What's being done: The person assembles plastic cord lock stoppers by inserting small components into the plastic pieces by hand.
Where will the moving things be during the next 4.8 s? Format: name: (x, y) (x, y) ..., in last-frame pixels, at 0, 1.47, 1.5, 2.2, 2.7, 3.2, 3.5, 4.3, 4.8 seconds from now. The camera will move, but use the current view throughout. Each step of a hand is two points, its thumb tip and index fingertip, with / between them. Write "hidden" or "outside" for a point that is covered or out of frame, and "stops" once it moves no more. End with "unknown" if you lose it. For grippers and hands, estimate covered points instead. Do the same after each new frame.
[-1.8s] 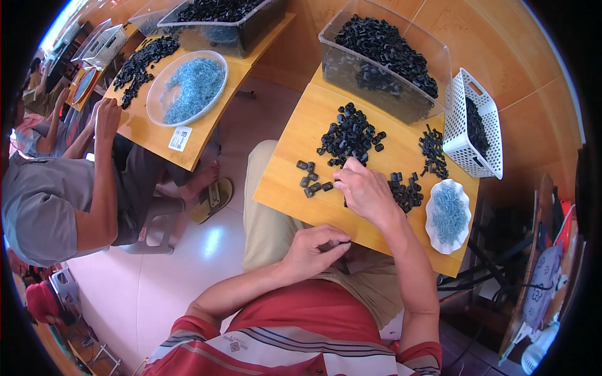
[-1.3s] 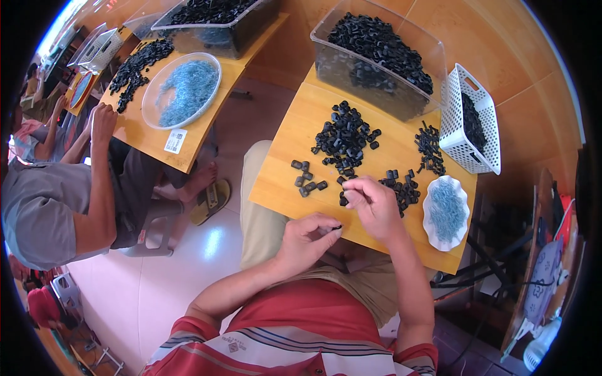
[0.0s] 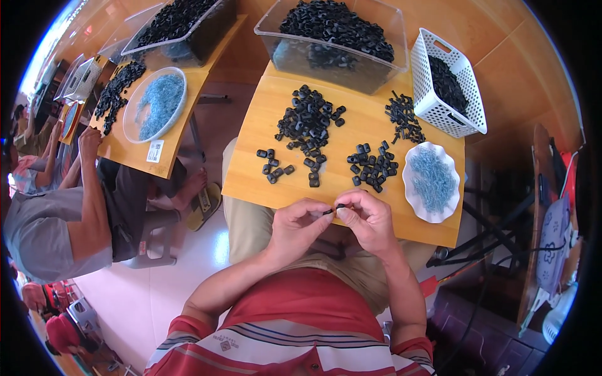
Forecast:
black cord lock housing: (340, 207) (338, 217) (338, 217) (336, 219) (335, 214) (334, 218) (351, 207) (393, 177) hidden
left hand: (328, 218)/(328, 209) (331, 223)/(325, 209) (331, 223)/(326, 209) (330, 223)/(324, 213) (331, 220)/(332, 205) (330, 226)/(333, 213) (333, 226)/(336, 215) (333, 230)/(333, 222) (317, 220)/(316, 212)
right hand: (338, 210)/(338, 203) (336, 223)/(338, 215) (336, 223)/(338, 215) (337, 218)/(333, 216) (339, 212)/(334, 209) (338, 217)/(336, 215) (339, 218)/(339, 214) (389, 182)/(397, 176) (385, 145)/(388, 132)

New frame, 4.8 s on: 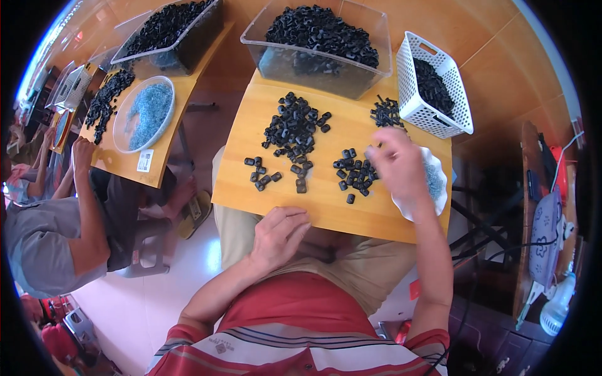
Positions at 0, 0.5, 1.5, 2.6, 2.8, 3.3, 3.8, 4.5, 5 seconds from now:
black cord lock plunger: hidden hidden (312, 209) (320, 221) (321, 221) (323, 223) (324, 225) (329, 229) (337, 234)
small metal spring: hidden hidden hidden hidden hidden hidden hidden (407, 202) (346, 234)
left hand: (305, 225)/(305, 218) (309, 223)/(308, 216) (308, 216)/(305, 209) (318, 227)/(318, 221) (320, 228)/(320, 222) (323, 229)/(322, 223) (323, 231)/(323, 227) (328, 235)/(330, 228) (334, 239)/(335, 223)
right hand: (371, 150)/(373, 137) (319, 179)/(311, 173) (317, 213)/(314, 209) (404, 198)/(400, 193) (400, 201)/(399, 196) (395, 206)/(396, 199) (403, 202)/(405, 199) (408, 202)/(409, 198) (353, 232)/(356, 226)

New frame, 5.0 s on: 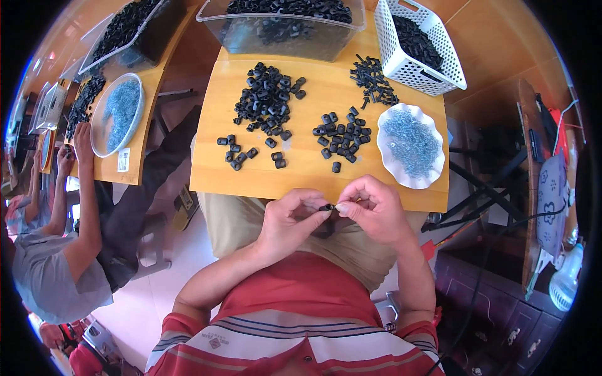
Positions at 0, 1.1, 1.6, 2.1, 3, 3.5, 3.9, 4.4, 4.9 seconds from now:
black cord lock plunger: (325, 208) (317, 207) (315, 206) (307, 207) (302, 205) stops
small metal spring: (334, 208) (323, 206) (321, 205) hidden hidden hidden hidden hidden hidden
left hand: (322, 214)/(321, 196) (318, 211)/(315, 201) (316, 211)/(313, 203) (308, 212)/(306, 204) (303, 210)/(300, 204) stops
right hand: (341, 205)/(344, 198) (340, 175)/(340, 166) (344, 169)/(346, 159) (297, 147)/(291, 140) (277, 141)/(274, 131) (269, 141)/(275, 135) (272, 139)/(274, 137) (274, 148)/(279, 136) (273, 144)/(278, 139)

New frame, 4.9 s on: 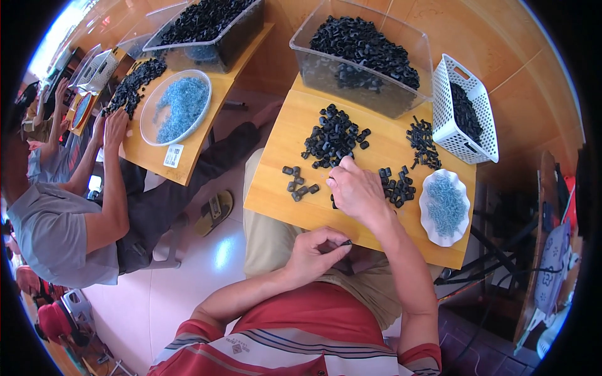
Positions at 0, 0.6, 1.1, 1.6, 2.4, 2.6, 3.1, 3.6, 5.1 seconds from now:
black cord lock plunger: (346, 243) (338, 224) (345, 225) (350, 229) (349, 230) (350, 230) (352, 237) hidden hidden
black cord lock housing: (331, 180) (344, 219) (353, 223) (359, 228) (355, 230) (355, 231) (355, 235) hidden hidden
left hand: (346, 247)/(345, 241) (341, 230)/(337, 220) (346, 231)/(341, 219) (351, 234)/(346, 221) (349, 236)/(348, 223) (350, 235)/(352, 223) (352, 242)/(355, 232) (353, 243)/(357, 234) (315, 172)/(315, 161)
right hand: (331, 183)/(336, 179) (345, 222)/(345, 215) (354, 228)/(353, 220) (358, 233)/(358, 226) (359, 229)/(354, 225) (360, 229)/(355, 226) (360, 235)/(357, 232) (358, 236)/(361, 234) (387, 210)/(388, 199)

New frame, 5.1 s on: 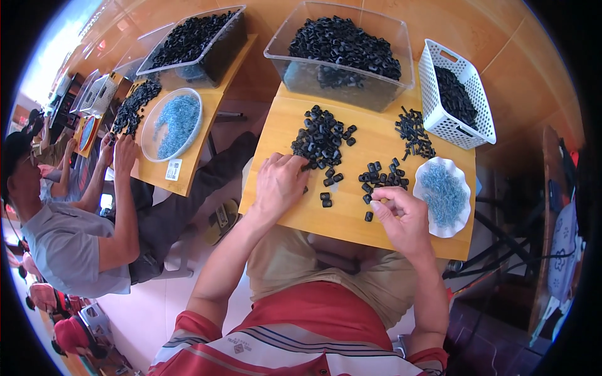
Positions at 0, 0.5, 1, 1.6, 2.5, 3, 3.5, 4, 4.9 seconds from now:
black cord lock plunger: hidden (311, 175) (317, 181) (326, 188) (344, 233) (355, 246) (358, 247) (362, 244) (350, 244)
small metal spring: hidden hidden hidden hidden hidden hidden hidden (369, 246) (356, 245)
left hand: (305, 173)/(303, 163) (309, 179)/(310, 171) (324, 187)/(324, 178) (325, 194)/(329, 185) (345, 239)/(346, 230) (353, 253)/(358, 245) (357, 254)/(357, 246) (360, 250)/(361, 240) (349, 250)/(351, 240)
right hand: (376, 205)/(377, 194) (375, 215)/(375, 206) (374, 221)/(373, 214) (403, 225)/(405, 217) (418, 223)/(425, 210) (417, 220)/(425, 207) (418, 222)/(419, 216) (371, 248)/(370, 243) (365, 230)/(367, 229)

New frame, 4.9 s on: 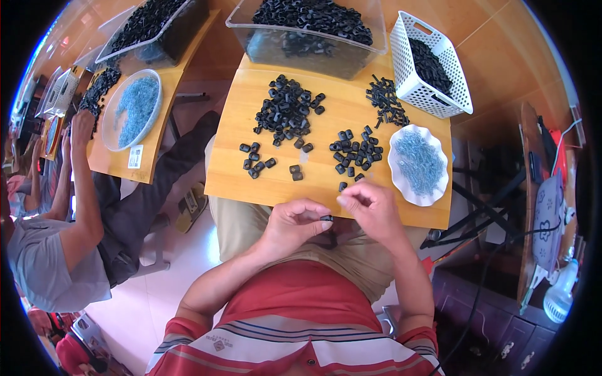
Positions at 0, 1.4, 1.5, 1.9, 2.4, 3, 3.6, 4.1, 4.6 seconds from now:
black cord lock plunger: (325, 218) (315, 220) stops
black cord lock housing: hidden hidden hidden hidden hidden (350, 172) (320, 152) (320, 152) (308, 154)
left hand: (325, 224)/(327, 214) (318, 226)/(316, 219) (316, 226)/(314, 220) stops
right hand: (340, 202)/(343, 201) (341, 162)/(339, 154) (342, 162)/(340, 155) (364, 164)/(361, 158) (359, 180)/(356, 172) (356, 171)/(349, 166) (352, 157)/(343, 151) (345, 149)/(336, 143) (316, 153)/(312, 147)

